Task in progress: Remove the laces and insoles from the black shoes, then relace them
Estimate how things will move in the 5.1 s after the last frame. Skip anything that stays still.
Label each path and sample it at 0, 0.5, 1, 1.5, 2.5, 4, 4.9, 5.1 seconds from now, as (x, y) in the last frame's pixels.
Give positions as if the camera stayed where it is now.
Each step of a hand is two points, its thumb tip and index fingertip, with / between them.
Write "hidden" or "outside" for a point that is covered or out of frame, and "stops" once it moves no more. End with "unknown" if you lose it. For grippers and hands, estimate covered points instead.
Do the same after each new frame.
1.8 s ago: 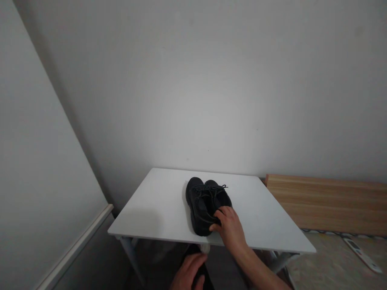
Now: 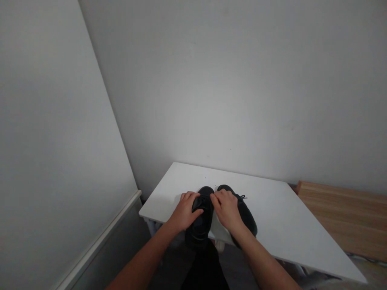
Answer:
black leather shoe: (201, 216) (202, 219) (202, 219) (205, 213) hidden (202, 214) (202, 209) (199, 207)
black shoelace: (204, 201) (203, 195) (212, 205) (206, 209) (205, 218) (224, 219) (246, 179) (246, 178)
left hand: (201, 210)/(202, 197) (208, 206)/(207, 204) (188, 193)/(190, 190) (199, 200)/(202, 201) unknown
right hand: (214, 194)/(213, 200) (213, 197)/(210, 197) (236, 178)/(237, 202) (202, 200)/(204, 204) (215, 278)/outside (241, 232)/(226, 222) (273, 162)/(277, 177) (284, 161)/(285, 172)

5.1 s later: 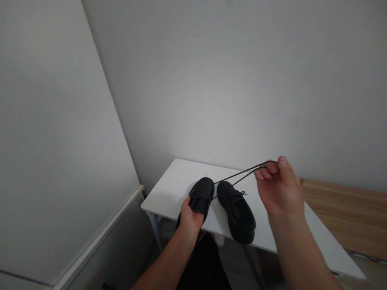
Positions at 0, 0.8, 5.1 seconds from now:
black leather shoe: (199, 201) hidden (187, 203)
black shoelace: (245, 173) (220, 210) (186, 234)
right hand: (284, 157)/(285, 167) (249, 202)/(250, 208) (187, 212)/(190, 213)

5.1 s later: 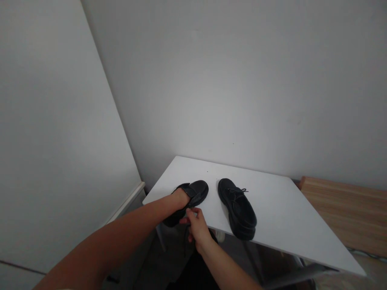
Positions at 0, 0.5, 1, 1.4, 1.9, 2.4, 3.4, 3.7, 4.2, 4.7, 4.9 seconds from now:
black leather shoe: (187, 199) (187, 202) (193, 192) (193, 192) (193, 192) (193, 192) (193, 192) (188, 189) (178, 162) stops
black leather shoe: (238, 209) (238, 209) (238, 209) (238, 209) (238, 209) (238, 209) (238, 209) (239, 201) (237, 198) stops
black shoelace: (187, 230) (194, 217) (202, 218) (207, 226) (220, 246) (210, 224) (198, 215) (191, 205) (176, 183) (184, 184) (185, 195)
gray insole: hidden hidden (191, 184) (206, 234) (210, 256) (209, 247) (201, 214) (190, 204) (181, 169) (188, 174) (189, 192)
left hand: (198, 191)/(199, 190) (188, 199)/(188, 200) (188, 183)/(190, 183) (205, 230)/(202, 213) (208, 227)/(221, 231) (206, 251)/(210, 248) (198, 221)/(200, 217) (182, 209)/(187, 205) (177, 170)/(178, 171) (190, 173)/(188, 175) (192, 188)/(189, 188)
right hand: (188, 208)/(190, 210) (196, 200)/(197, 201) (204, 198)/(198, 201) (207, 218)/(207, 218) (211, 210)/(209, 223) (219, 199)/(216, 200) (220, 243)/(215, 237) (243, 232)/(242, 228) (245, 234)/(246, 228) (245, 231)/(248, 223) (243, 228)/(247, 218)

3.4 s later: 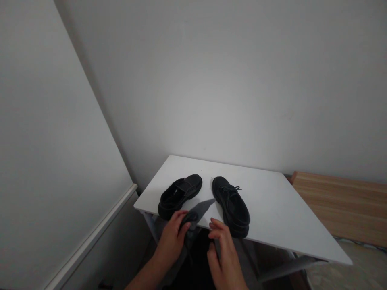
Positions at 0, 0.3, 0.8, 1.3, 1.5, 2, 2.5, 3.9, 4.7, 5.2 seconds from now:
black leather shoe: (180, 195) (180, 190) (171, 162) stops
black leather shoe: (232, 206) (232, 204) (230, 199) (227, 198) (227, 200) (229, 204) (222, 204) (223, 199) (210, 204) (211, 206)
black shoelace: (190, 217) (185, 206) (169, 183) (177, 185) (178, 196) (179, 195) (181, 193) (163, 195) stops
black shoelace: (230, 190) (230, 190) (230, 188) (228, 187) (229, 188) (230, 190) (225, 190) (225, 201) (211, 209) (210, 215)
gray insole: (195, 215) (184, 204) (175, 169) (182, 174) (183, 192) (180, 193) (183, 192) (161, 194) stops
left hand: (191, 223)/(194, 219) (175, 210)/(181, 206) (170, 170)/(172, 171) (183, 173)/(181, 175) (187, 188)/(183, 188) (168, 212)/(165, 214) (184, 192)/(184, 188) (214, 191)/(225, 195) (198, 201)/(211, 202) (201, 206)/(214, 203)
right hand: (214, 245)/(209, 239) (238, 232)/(237, 228) (240, 234)/(241, 228) (239, 230)/(243, 222) (238, 227)/(241, 217) (235, 226)/(237, 217) (223, 222)/(223, 215) (235, 207)/(233, 217) (208, 268)/(201, 253) (218, 214)/(217, 215)

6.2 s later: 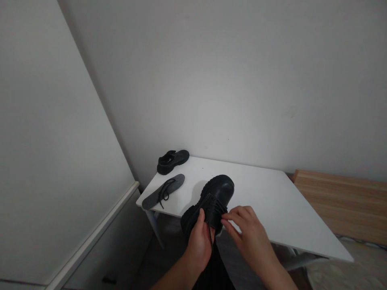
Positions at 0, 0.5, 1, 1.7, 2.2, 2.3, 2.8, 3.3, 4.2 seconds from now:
black leather shoe: (210, 205) (210, 204) (208, 207) (215, 210) (210, 207) (206, 207) (208, 209) (207, 206) (196, 206)
black shoelace: (220, 211) (220, 222) (218, 218) (218, 220) (221, 220) (214, 220) (216, 221) (226, 222) (245, 224)
left hand: (204, 208)/(213, 203) (197, 205)/(215, 202) (196, 206)/(211, 202) (205, 218)/(212, 211) (209, 226)/(210, 217) (210, 225)/(212, 217) (212, 223)/(211, 216) (196, 206)/(203, 202) (196, 205)/(200, 199)
right hand: (226, 221)/(222, 218) (241, 257)/(236, 271) outside (233, 239)/(241, 243) (247, 246)/(228, 243) (234, 235)/(218, 237) (220, 242)/(211, 251) unknown

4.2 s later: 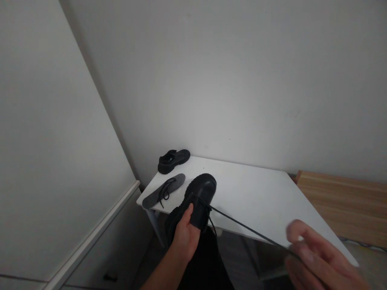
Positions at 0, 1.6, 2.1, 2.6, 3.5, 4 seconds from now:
black leather shoe: (194, 205) (193, 204) (198, 209) (197, 204) (194, 193) (193, 206)
black shoelace: (242, 225) hidden (247, 218) (233, 229) (219, 195) (167, 167)
left hand: (194, 204)/(199, 199) (199, 205)/(201, 201) (211, 215)/(211, 213) unknown

